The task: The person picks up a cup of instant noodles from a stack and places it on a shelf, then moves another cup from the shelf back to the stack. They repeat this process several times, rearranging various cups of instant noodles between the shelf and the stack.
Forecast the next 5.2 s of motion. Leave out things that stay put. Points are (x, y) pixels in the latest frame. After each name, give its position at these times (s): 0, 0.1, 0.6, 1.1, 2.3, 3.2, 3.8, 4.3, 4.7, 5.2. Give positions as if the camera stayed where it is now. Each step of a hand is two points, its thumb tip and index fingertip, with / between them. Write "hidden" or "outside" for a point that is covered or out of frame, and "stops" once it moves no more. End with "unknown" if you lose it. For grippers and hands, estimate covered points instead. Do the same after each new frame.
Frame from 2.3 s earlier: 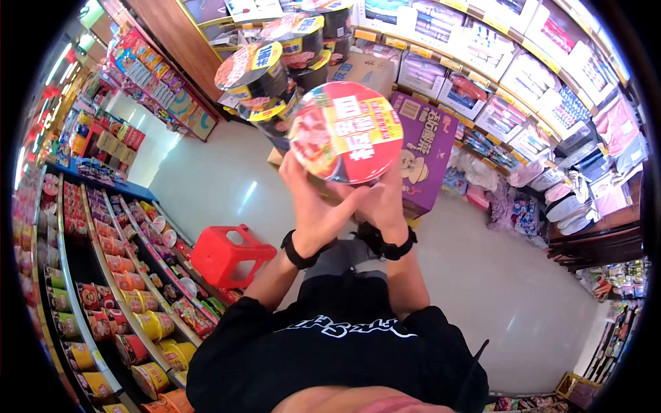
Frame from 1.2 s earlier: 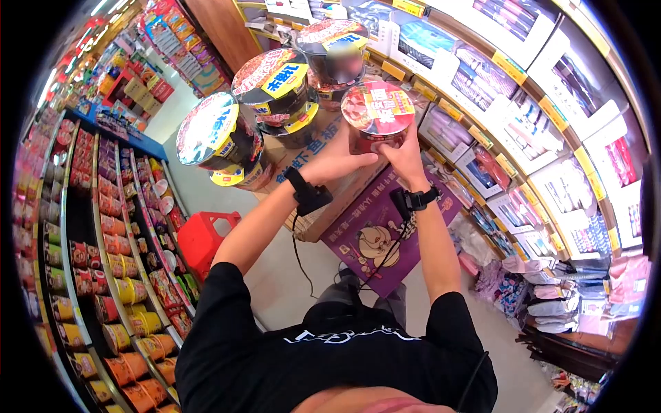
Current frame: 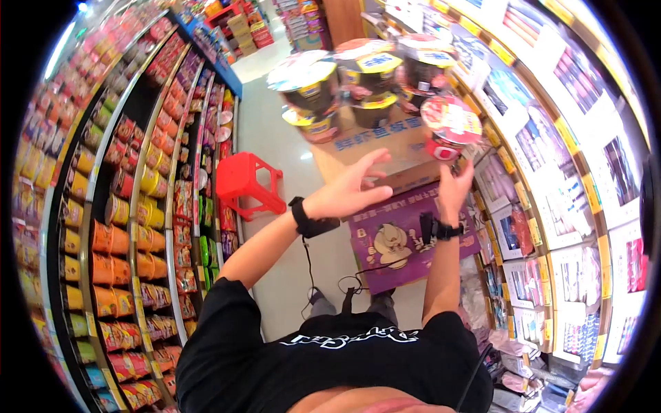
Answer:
red instant noodle cup: (114, 151) (114, 151) (114, 151) (114, 151) (117, 149) (142, 139) (215, 189) (328, 224) (462, 252) (484, 126)
left hand: (388, 189)/(383, 148) (341, 208)/(346, 172) (204, 250)/(208, 231) (176, 215)/(179, 211) (111, 148)/(110, 152) (147, 149)/(131, 153) (210, 239)/(195, 186) (299, 272)/(291, 197) (410, 310)/(426, 214) (473, 161)/(445, 98)
right hand: (443, 160)/(465, 155) (426, 177)/(450, 170) (209, 238)/(214, 215) (173, 214)/(169, 191) (113, 153)/(115, 138) (138, 156)/(151, 129) (191, 220)/(226, 200) (293, 244)/(342, 253) (411, 274)/(474, 296) (462, 153)/(501, 151)

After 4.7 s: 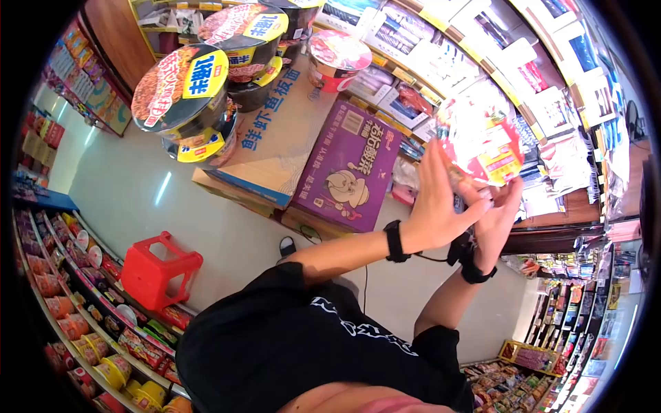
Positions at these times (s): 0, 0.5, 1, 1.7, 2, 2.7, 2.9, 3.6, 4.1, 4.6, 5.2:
red instant noodle cup: (478, 145) (405, 45) (353, 26) (351, 36) stops
red instant noodle cup: (110, 408) (110, 408) (110, 408) (110, 408) (110, 408) (110, 408) (110, 408) (110, 408) (110, 408) (105, 407) (81, 361)
left hand: (482, 201)/(435, 138) (425, 78)/(366, 34) (376, 53)/(330, 22) (382, 95)/(333, 65) (367, 199)/(349, 175) (228, 372)/(213, 365) (215, 379)/(196, 376) (130, 376)/(127, 385) (111, 405)/outside (100, 395)/outside (92, 361)/(92, 381)
right hand: (463, 182)/(499, 162) (403, 75)/(422, 58) (364, 51)/(376, 25) (393, 82)/(397, 62) (364, 189)/(357, 161) (242, 396)/(206, 377) (225, 401)/(192, 383) (133, 384)/(113, 363) (100, 404)/(92, 392) unknown

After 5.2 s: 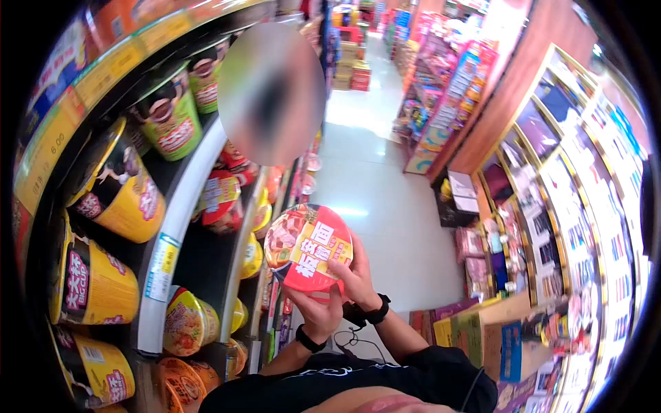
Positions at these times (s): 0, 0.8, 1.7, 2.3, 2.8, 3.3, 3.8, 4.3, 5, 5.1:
red instant noodle cup: (309, 249) outside (560, 369) (557, 350) stops
left hand: (335, 283)/(285, 269) outside/(493, 412) (552, 383)/(559, 358) (551, 362)/(554, 340) (538, 379)/(543, 358) (496, 380)/(498, 362) (454, 399)/(456, 382) (391, 378)/(387, 360) (218, 225)/(197, 229) (210, 216)/(193, 223)
right hand: (328, 259)/(339, 225) outside (562, 381)/(566, 370) (560, 363)/(563, 352) (577, 353)/(578, 348) (572, 353)/(574, 349) (497, 376)/(504, 364) (383, 365)/(380, 348) (237, 210)/(246, 194) (228, 200)/(240, 179)

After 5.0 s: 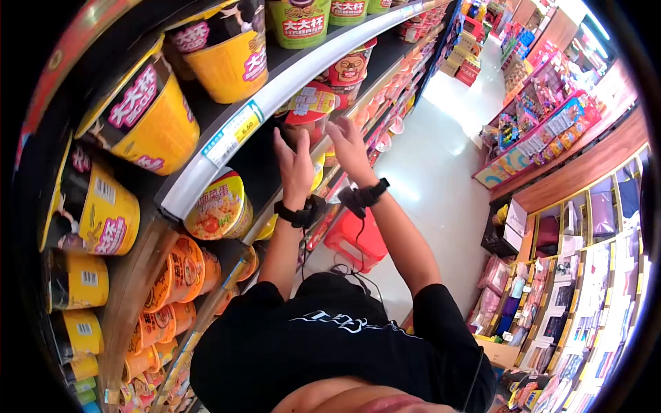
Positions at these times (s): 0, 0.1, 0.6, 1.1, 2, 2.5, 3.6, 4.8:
red instant noodle cup: (308, 112) (308, 112) (305, 111) (431, 247) outside outside outside outside
left hand: (302, 127)/(276, 126) (297, 117)/(273, 120) (311, 131)/(271, 124) (427, 286)/(408, 250) outside outside outside (389, 182)/(382, 159)
right hand: (326, 123)/(338, 115) (319, 112)/(337, 100) (317, 123)/(329, 101) (442, 275)/(460, 258) outside outside outside (392, 188)/(404, 166)

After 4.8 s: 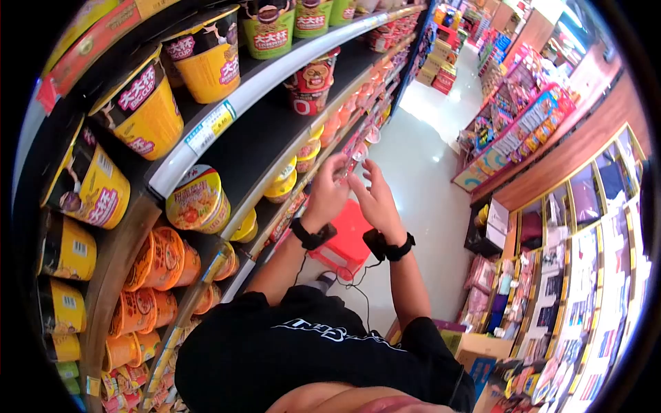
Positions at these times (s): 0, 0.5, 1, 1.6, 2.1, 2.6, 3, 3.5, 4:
red instant noodle cup: (313, 72) (320, 71) (329, 68) (431, 158) (494, 394) outside outside outside outside
left hand: (351, 173)/(344, 153) (322, 74)/(298, 64) (338, 86)/(298, 72) (422, 198)/(399, 154) (456, 400)/(479, 374) outside outside/(492, 403) outside/(494, 400) outside/(480, 399)
right hand: (352, 175)/(365, 158) (332, 60)/(338, 57) (346, 65)/(349, 62) (456, 179)/(457, 167) (483, 409)/(495, 402) outside outside outside outside

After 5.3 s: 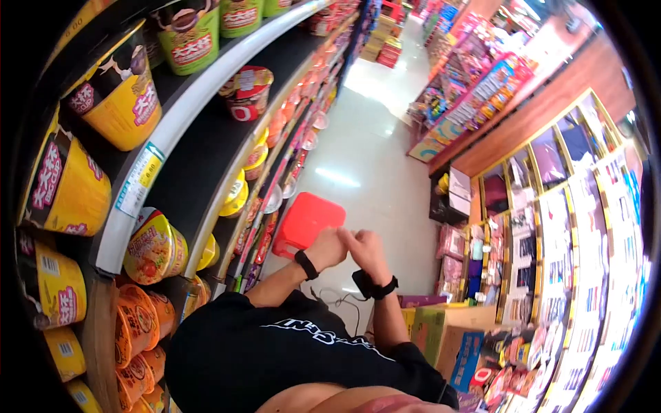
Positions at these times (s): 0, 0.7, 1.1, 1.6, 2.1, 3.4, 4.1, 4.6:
red instant noodle cup: (248, 93) (254, 94) (257, 91) (355, 150) (481, 341) (518, 389) stops
left hand: (343, 242)/(347, 237) (261, 104)/(230, 89) (272, 105)/(245, 88) (369, 181)/(357, 153) (456, 364)/(475, 350) (500, 396)/(521, 385) (481, 383)/(495, 375) (455, 392)/(456, 392)
right hand: (342, 227)/(354, 243) (262, 78)/(267, 78) (269, 100)/(275, 84) (365, 172)/(379, 159) (471, 363)/(485, 365) (506, 399)/(509, 403) outside outside

